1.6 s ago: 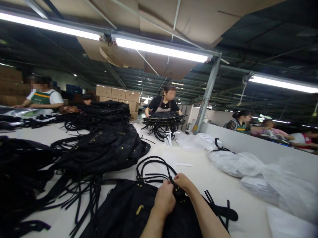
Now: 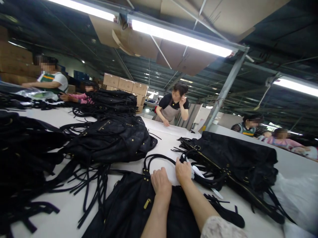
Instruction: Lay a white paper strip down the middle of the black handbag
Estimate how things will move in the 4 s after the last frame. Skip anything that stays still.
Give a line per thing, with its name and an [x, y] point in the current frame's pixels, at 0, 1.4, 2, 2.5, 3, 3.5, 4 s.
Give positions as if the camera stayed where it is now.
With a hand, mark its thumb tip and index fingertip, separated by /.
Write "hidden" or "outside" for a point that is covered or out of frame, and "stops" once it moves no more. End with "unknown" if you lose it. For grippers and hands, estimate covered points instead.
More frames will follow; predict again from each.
black handbag: [157, 212] [184, 215] [197, 231] [191, 225] [161, 216] [160, 211] [158, 208]
small white wrapping tie: hidden hidden hidden outside [201, 205] [184, 176] [187, 154]
left hand: [161, 177]/[164, 175] [188, 153]/[191, 159] [188, 159]/[194, 159] [189, 160]/[193, 158] [191, 158]/[186, 158] [188, 156]/[183, 160] [188, 155]/[188, 161]
right hand: [180, 166]/[177, 161] [204, 183]/[191, 169] outside outside [205, 216]/[210, 224] [188, 184]/[185, 189] [184, 154]/[185, 158]

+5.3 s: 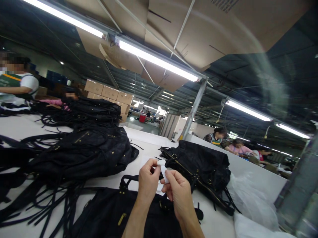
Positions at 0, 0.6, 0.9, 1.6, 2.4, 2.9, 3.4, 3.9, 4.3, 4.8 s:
black handbag: [139, 217] [139, 217] [138, 217] [140, 216] [138, 215] [136, 218] [139, 224] [139, 219] stops
wide white paper strip: [165, 185] [165, 185] [165, 185] [165, 185] [165, 185] [165, 185] [165, 185] [165, 185] [146, 181] [144, 181]
small white wrapping tie: [162, 169] [162, 169] [161, 169] [160, 167] [161, 170] [163, 161] [153, 163] [146, 165] stops
left hand: [158, 166]/[160, 169] [157, 169]/[162, 166] [155, 170]/[160, 164] [154, 168]/[158, 165] [153, 167]/[158, 167] [155, 168]/[161, 167] [143, 169]/[150, 164] [138, 186]/[144, 185] [138, 187]/[144, 186] [136, 188]/[142, 187]
right hand: [165, 169]/[164, 178] [163, 166]/[161, 172] [161, 160]/[161, 167] [158, 162]/[160, 167] [158, 160]/[160, 166] [162, 149]/[164, 154] [168, 140]/[167, 142] [151, 189]/[150, 188] [148, 191]/[155, 180] [150, 185]/[150, 182]

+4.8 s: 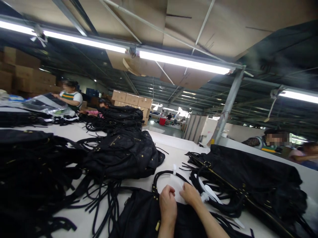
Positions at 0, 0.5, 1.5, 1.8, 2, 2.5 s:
black handbag: [171, 221] [171, 221] [171, 221] outside outside outside
wide white paper strip: [176, 188] [189, 191] outside [198, 202] stops
left hand: [168, 194]/[174, 194] [171, 197]/[172, 192] outside outside outside outside
right hand: [182, 193]/[182, 190] [192, 185]/[191, 181] unknown

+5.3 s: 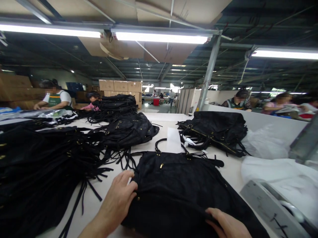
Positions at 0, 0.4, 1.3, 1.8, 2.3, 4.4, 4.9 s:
black handbag: [181, 195] [183, 197] [182, 192] [182, 195] [182, 198] [183, 191] [187, 197]
left hand: [132, 191]/[138, 193] [172, 231]/[168, 188] [157, 209]/[156, 203] unknown

